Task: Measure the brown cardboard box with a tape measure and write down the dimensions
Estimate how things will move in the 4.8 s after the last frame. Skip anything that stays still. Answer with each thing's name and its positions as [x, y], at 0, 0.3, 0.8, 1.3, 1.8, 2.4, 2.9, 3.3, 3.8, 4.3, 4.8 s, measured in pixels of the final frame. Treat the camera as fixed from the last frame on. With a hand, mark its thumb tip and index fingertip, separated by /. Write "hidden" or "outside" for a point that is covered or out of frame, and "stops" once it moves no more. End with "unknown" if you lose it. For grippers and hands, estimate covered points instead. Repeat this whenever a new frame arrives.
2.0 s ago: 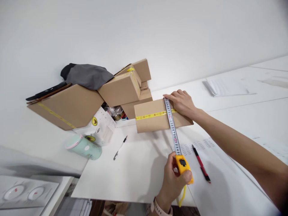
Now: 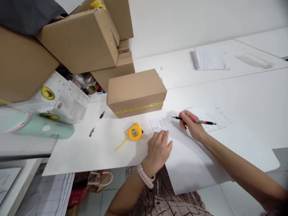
red and black pen: [194, 121] [189, 121] [187, 120] [185, 120] [186, 120] [186, 118] [185, 118] [185, 118] [185, 118] [187, 117] [182, 127]
left hand: [169, 140]/[168, 130] [180, 142]/[174, 129] [180, 143]/[174, 129] [180, 142]/[174, 129] [179, 142]/[175, 130] [179, 142]/[174, 129] [180, 142]/[174, 130] [180, 143]/[174, 129] [180, 142]/[175, 130] [179, 142]/[174, 130] [157, 138]/[156, 131]
right hand: [180, 113]/[179, 118] [171, 117]/[173, 121] [171, 119]/[178, 124] [171, 119]/[178, 125] [171, 119]/[176, 119] [171, 120]/[177, 123] [172, 120]/[177, 123] [172, 120]/[177, 123] [172, 120]/[177, 123] [172, 119]/[178, 123] [184, 121]/[174, 120]

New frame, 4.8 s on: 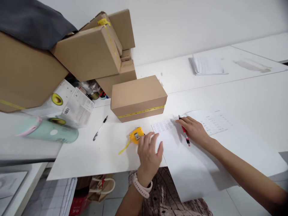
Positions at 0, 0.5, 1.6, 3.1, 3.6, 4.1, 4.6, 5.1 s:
yellow tape measure: [137, 136] [156, 150] [102, 96] [106, 100] [100, 104] [101, 103] stops
red and black pen: [184, 131] [178, 135] stops
left hand: [160, 141]/[159, 134] [161, 155]/[156, 138] [97, 89]/[98, 94] [103, 93]/[98, 96] [94, 98]/[93, 100] stops
right hand: [185, 125]/[176, 124] [169, 137]/[160, 136] [157, 83]/[158, 83] [164, 86]/[163, 87] [163, 84]/[160, 85] [162, 85]/[161, 82] [163, 86]/[162, 84] [162, 84]/[164, 86]

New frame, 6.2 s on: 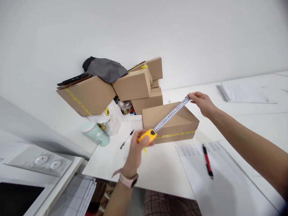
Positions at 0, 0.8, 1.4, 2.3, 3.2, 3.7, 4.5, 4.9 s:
brown cardboard box: [169, 122] [169, 122] [169, 122] [181, 115] [176, 118] stops
yellow tape measure: [148, 137] [194, 156] [163, 156] [149, 134] [179, 154] [185, 159] [180, 160] [145, 141]
left hand: [147, 131]/[144, 129] [193, 147]/[192, 146] [169, 155]/[159, 142] [152, 131]/[149, 125] [176, 141]/[188, 146] [182, 146]/[190, 149] [179, 154]/[186, 150] [149, 140]/[144, 133]
right hand: [188, 96]/[190, 100] [162, 104]/[165, 106] [187, 88]/[184, 93] [192, 97]/[193, 100] [183, 106]/[170, 98] [183, 105]/[171, 101] [183, 99]/[175, 92] [213, 110]/[200, 113]

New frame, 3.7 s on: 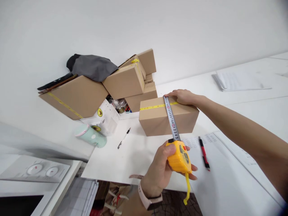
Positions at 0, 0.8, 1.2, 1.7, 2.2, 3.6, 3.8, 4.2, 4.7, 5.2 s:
brown cardboard box: [168, 116] [169, 115] [169, 115] [179, 112] [172, 114] [168, 114] stops
yellow tape measure: [179, 157] [173, 159] [141, 140] [143, 129] [165, 151] [159, 116] [158, 114] [155, 115] stops
red and black pen: [204, 153] [204, 153] [204, 153] [204, 153] [204, 153] [209, 154] [215, 150] [233, 145] [221, 144] [224, 144]
left hand: [174, 145]/[184, 146] [171, 155]/[179, 149] [143, 140]/[139, 132] [143, 127]/[142, 123] [173, 156]/[166, 141] [160, 119]/[160, 110] [162, 118]/[160, 109] [216, 175]/[208, 157] [217, 177]/[207, 155] [216, 175]/[206, 155]
right hand: [177, 99]/[165, 96] [176, 93]/[168, 87] [207, 102]/[195, 106] [194, 96]/[194, 95] [188, 96]/[188, 102] [209, 150]/[202, 147] [222, 150]/[214, 142] [218, 136]/[216, 141] [201, 139]/[206, 140] [202, 140]/[212, 146]

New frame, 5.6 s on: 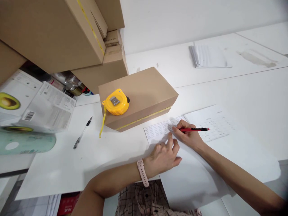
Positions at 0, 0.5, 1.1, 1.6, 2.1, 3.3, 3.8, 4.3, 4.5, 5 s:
yellow tape measure: [117, 103] [117, 103] [117, 103] [117, 103] [117, 103] [120, 101] [119, 100] [116, 102] [127, 134] [85, 127]
red and black pen: [191, 130] [192, 129] [192, 128] [193, 128] [193, 129] [178, 133] stops
left hand: [180, 158]/[174, 140] [180, 158]/[174, 140] [180, 158]/[174, 140] [180, 158]/[174, 140] [180, 158]/[174, 140] [129, 108]/[117, 91] [125, 106]/[117, 93] [127, 111]/[116, 96] [142, 159]/[111, 110] [79, 142]/[68, 105]
right hand: [172, 127]/[180, 132] [172, 126]/[180, 132] [173, 126]/[181, 131] [173, 126]/[182, 131] [174, 125]/[182, 131] [187, 123]/[175, 112] [185, 123]/[175, 118] [195, 123]/[187, 116] [196, 116]/[184, 112] [151, 86]/[153, 88]

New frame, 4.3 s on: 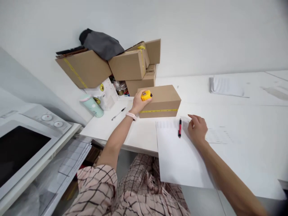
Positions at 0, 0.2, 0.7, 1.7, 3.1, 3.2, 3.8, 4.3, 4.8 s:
yellow tape measure: [146, 95] [150, 104] [136, 100] [129, 97] [164, 119] [164, 119] [135, 125] [132, 107] [150, 131]
left hand: [150, 100]/[147, 92] [152, 109]/[146, 92] [135, 97]/[132, 88] [128, 92]/[128, 91] [160, 104]/[161, 110] [161, 105]/[161, 111] [135, 117]/[133, 114] [131, 97]/[131, 97] [151, 121]/[153, 119]
right hand: [192, 123]/[187, 117] [182, 105]/[178, 104] [163, 85]/[164, 88] [169, 92]/[170, 97] [150, 88]/[154, 90] [149, 88]/[154, 90] [181, 84]/[177, 91] [171, 84]/[174, 89] [169, 85]/[164, 84]

